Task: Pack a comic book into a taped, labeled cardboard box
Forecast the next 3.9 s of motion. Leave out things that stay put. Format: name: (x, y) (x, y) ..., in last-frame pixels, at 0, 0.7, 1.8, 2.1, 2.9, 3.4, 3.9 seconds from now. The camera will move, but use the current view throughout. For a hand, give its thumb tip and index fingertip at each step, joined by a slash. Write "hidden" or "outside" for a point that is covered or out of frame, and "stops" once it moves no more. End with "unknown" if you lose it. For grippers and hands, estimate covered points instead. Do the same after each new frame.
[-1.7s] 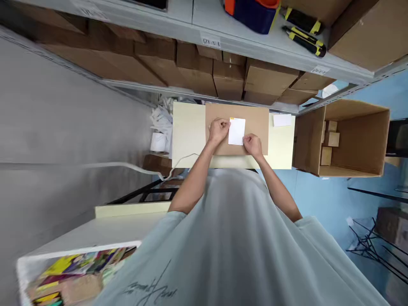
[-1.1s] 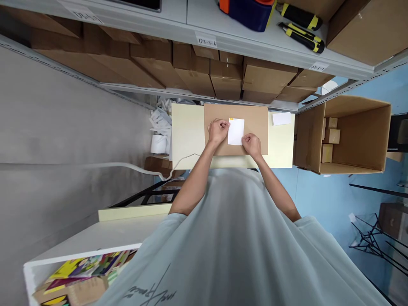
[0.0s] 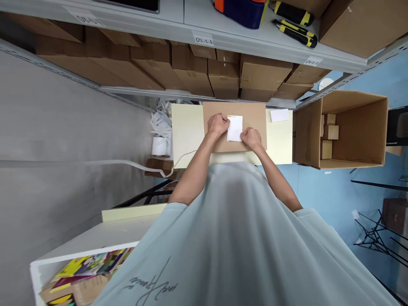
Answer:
flat brown cardboard box: (235, 127) (235, 127) (235, 127) (235, 127) (234, 129) (236, 125) (304, 135)
white shipping label: (235, 128) (235, 128) (234, 128) (235, 128) (234, 128) (239, 124) (314, 138)
left hand: (227, 122)/(228, 122) (232, 135)/(229, 122) (234, 135)/(231, 121) (234, 133)/(233, 120) (205, 136)/(188, 131) (213, 140)/(211, 141) (281, 166)/(269, 149)
right hand: (244, 135)/(242, 137) (235, 131)/(238, 119) (238, 127)/(240, 117) (237, 131)/(238, 119) (256, 139)/(268, 128) (268, 140)/(265, 131) (336, 171)/(336, 156)

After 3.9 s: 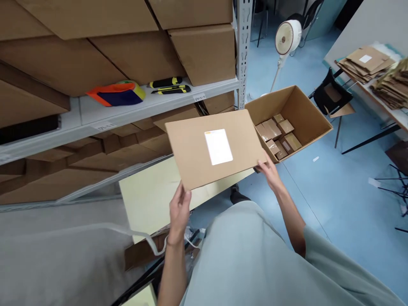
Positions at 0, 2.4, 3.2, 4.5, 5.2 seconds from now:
flat brown cardboard box: (218, 148) (292, 131) (291, 133) (259, 117) (261, 118)
white shipping label: (219, 146) (286, 124) (284, 126) hidden hidden
left hand: (191, 189)/(188, 177) (287, 132)/(281, 135) (286, 136)/(280, 136) (257, 121)/(249, 118) (281, 132)/(277, 127)
right hand: (259, 161)/(262, 147) (302, 122)/(305, 120) (297, 127)/(303, 121) unknown

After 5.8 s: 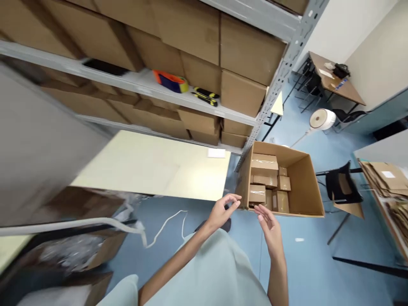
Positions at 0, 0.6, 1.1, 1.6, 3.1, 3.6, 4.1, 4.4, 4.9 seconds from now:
yellow and purple comic book: hidden outside outside outside outside hidden outside outside (47, 175)
left hand: (240, 201)/(237, 204) (55, 272)/(84, 283) unknown
right hand: (259, 213)/(258, 204) (150, 261)/(159, 237) unknown

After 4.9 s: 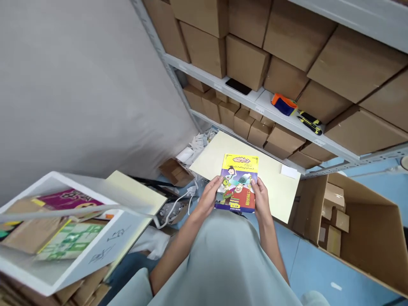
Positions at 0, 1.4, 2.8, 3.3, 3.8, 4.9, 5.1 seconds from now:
yellow and purple comic book: (237, 183) (214, 145) (209, 134) (212, 131) (211, 134) (219, 147) (218, 142)
left hand: (225, 177)/(225, 181) (204, 135)/(219, 147) (202, 140)/(211, 143) (202, 145)/(210, 148) (202, 148)/(210, 150) (205, 149)/(215, 155) (205, 146)/(215, 151)
right hand: (250, 179)/(247, 177) (228, 153)/(239, 153) (216, 150)/(234, 145) (188, 153)/(212, 137) (185, 154)/(214, 138) (222, 155)/(226, 154) (220, 153)/(239, 147)

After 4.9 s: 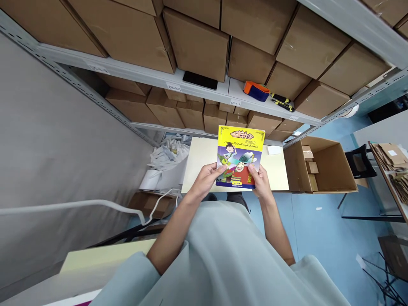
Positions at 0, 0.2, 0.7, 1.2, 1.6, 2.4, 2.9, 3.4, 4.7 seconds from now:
yellow and purple comic book: (240, 157) (235, 153) (246, 151) (230, 164) (229, 159) (226, 159) (225, 160) (223, 157) (225, 151)
left hand: (230, 166)/(232, 166) (227, 163)/(229, 162) (241, 176)/(241, 162) (219, 162)/(222, 162) (218, 168)/(217, 163) (213, 164)/(212, 153) (210, 156)/(209, 147) (210, 152)/(211, 159) (211, 162)/(209, 160)
right hand: (249, 164)/(244, 160) (249, 163)/(253, 149) (233, 164)/(236, 159) (240, 165)/(236, 161) (238, 165)/(235, 160) (238, 162)/(235, 151) (240, 157)/(236, 148) (236, 155)/(238, 166) (233, 157)/(232, 162)

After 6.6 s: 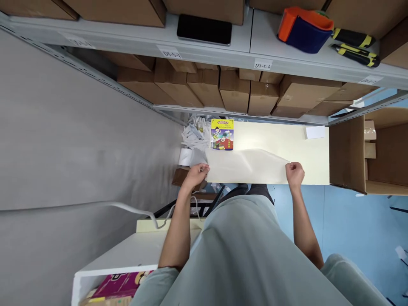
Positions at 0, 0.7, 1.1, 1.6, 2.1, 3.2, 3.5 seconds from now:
white foam wrapping sheet: (247, 167) (265, 170) (262, 173) (278, 154) (273, 161) (261, 164) (265, 167)
right hand: (289, 165)/(289, 166) (326, 167)/(324, 167) (322, 167)/(321, 167) (346, 148)/(348, 148) (350, 158)/(354, 160) (281, 155)/(279, 153) (251, 156)/(248, 152)

